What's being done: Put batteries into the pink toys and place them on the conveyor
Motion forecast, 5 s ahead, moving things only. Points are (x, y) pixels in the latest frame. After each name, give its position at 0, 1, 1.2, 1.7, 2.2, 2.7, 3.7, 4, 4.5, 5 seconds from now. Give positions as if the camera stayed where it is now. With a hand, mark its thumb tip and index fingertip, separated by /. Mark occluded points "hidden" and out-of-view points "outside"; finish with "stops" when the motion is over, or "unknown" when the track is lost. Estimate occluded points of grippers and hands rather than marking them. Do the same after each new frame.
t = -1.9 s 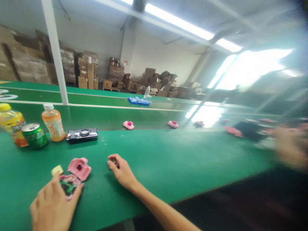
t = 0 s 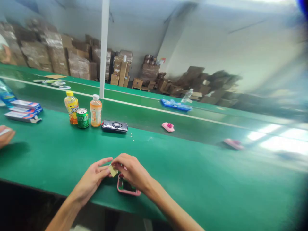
pink toy camera: (128, 183) (128, 183) (128, 183) (128, 183) (128, 183) (128, 183) (126, 174) (126, 175) (127, 176) (126, 174)
small silver battery with black pad: (113, 170) (111, 168) (109, 164) (107, 162) (110, 164) (123, 178) (123, 183) (124, 183) (127, 183) (126, 183)
left hand: (113, 166)/(114, 159) (114, 166)/(115, 161) (113, 165)/(115, 161) (108, 158)/(110, 155) (111, 161)/(111, 160) (117, 182)/(127, 172) (116, 181)/(122, 177) (116, 183)/(121, 180) (118, 194)/(123, 184) (116, 194)/(123, 182)
right hand: (114, 166)/(111, 167) (114, 163)/(113, 165) (113, 165)/(111, 170) (115, 175)/(110, 176) unknown

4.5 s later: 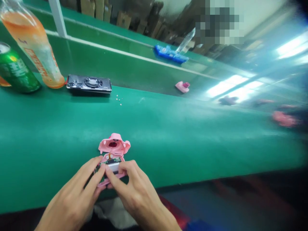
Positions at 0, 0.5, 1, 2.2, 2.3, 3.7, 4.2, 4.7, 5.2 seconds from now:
pink toy camera: (113, 159) (109, 163) (118, 193) hidden hidden hidden hidden hidden hidden
pink toy camera: hidden hidden hidden hidden hidden outside outside (15, 174) outside
left hand: (100, 190)/(107, 170) (97, 184)/(107, 168) (97, 187)/(109, 176) (43, 176)/(60, 132) (47, 171)/(67, 132) (53, 166)/(33, 139) outside (23, 173)/(41, 155) (4, 184)/(6, 160)
right hand: (114, 178)/(106, 166) (117, 184)/(121, 164) (90, 144)/(110, 141) (82, 173)/(51, 183) (76, 169)/(50, 173) (117, 117)/(121, 115) (106, 86)/(106, 87) (43, 135)/(43, 132) outside

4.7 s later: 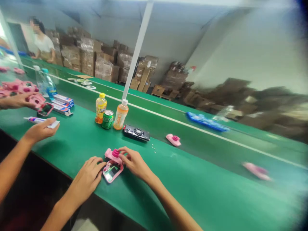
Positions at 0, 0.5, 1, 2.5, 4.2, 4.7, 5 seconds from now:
small silver battery with black pad: (89, 157) (94, 169) (101, 163) (99, 163) (98, 162) (104, 162) (109, 163)
left hand: (100, 170)/(108, 164) (99, 170)/(98, 159) (103, 163)/(104, 162) (102, 163)/(102, 155) (101, 154)/(102, 160) (102, 157)/(104, 162) (109, 163)/(106, 160)
right hand: (119, 153)/(116, 152) (99, 169)/(97, 164) (103, 164)/(102, 165) (104, 159)/(101, 162) (97, 188)/(95, 199) unknown

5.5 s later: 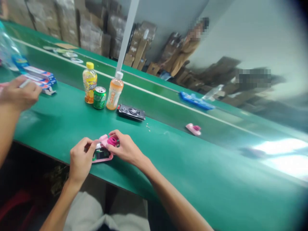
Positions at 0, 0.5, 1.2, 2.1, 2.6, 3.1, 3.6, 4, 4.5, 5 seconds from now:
pink toy camera: (104, 148) (118, 153) (119, 152) (123, 152) (139, 161) (140, 159) (139, 158) (140, 160) (142, 164) (147, 154)
small silver battery with black pad: (98, 146) (113, 147) (114, 162) (123, 163) (133, 169) (133, 167) (134, 166) (135, 169) (134, 168) (130, 154)
left hand: (98, 140)/(95, 149) (114, 141)/(114, 152) (115, 151)/(113, 154) (113, 158)/(119, 157) (126, 163)/(131, 162) (127, 166)/(133, 162) (125, 171)/(134, 165) (125, 172)/(134, 166) (127, 173)/(131, 168) (119, 146)/(120, 137)
right hand: (106, 144)/(106, 137) (134, 135)/(129, 134) (112, 167)/(113, 160) (127, 167)/(121, 164) (140, 173)/(134, 174) (139, 170)/(132, 170) (142, 171)/(136, 163) (157, 167)/(147, 161) (128, 149)/(142, 154) (144, 143)/(134, 139)

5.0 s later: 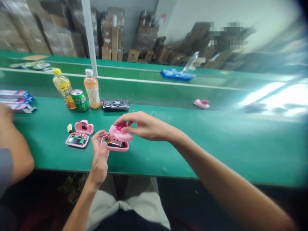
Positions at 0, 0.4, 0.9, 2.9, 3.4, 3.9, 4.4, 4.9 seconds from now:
pink toy camera: hidden hidden hidden (123, 114) (150, 99) (173, 85) stops
pink toy camera: (80, 134) (80, 134) (80, 134) (80, 134) (85, 132) (112, 145) (122, 149) hidden
small silver battery with black pad: (70, 128) (70, 128) (70, 128) (70, 128) (74, 126) (104, 136) (107, 137) (99, 137)
left hand: (103, 139)/(104, 132) (111, 136)/(109, 122) (106, 128)/(110, 122) unknown
right hand: (121, 130)/(113, 129) (112, 125)/(122, 127) (100, 119)/(116, 123) (132, 123)/(132, 122) unknown

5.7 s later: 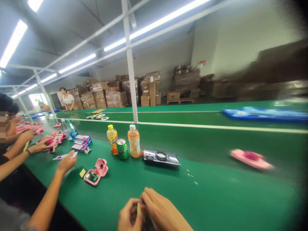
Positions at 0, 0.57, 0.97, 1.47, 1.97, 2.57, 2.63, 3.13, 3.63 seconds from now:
small silver battery with black pad: (140, 210) (139, 209) (137, 206) (138, 203) (135, 202) (136, 202) (136, 203) (137, 209) (138, 211)
left hand: (144, 204)/(148, 206) (85, 160)/(93, 159) unknown
right hand: (151, 205)/(145, 208) (145, 204)/(144, 208) (142, 211)/(142, 212) (142, 214)/(142, 217) (150, 201)/(149, 205) (139, 206)/(139, 212) (139, 208)/(141, 213) (147, 197)/(147, 203) outside

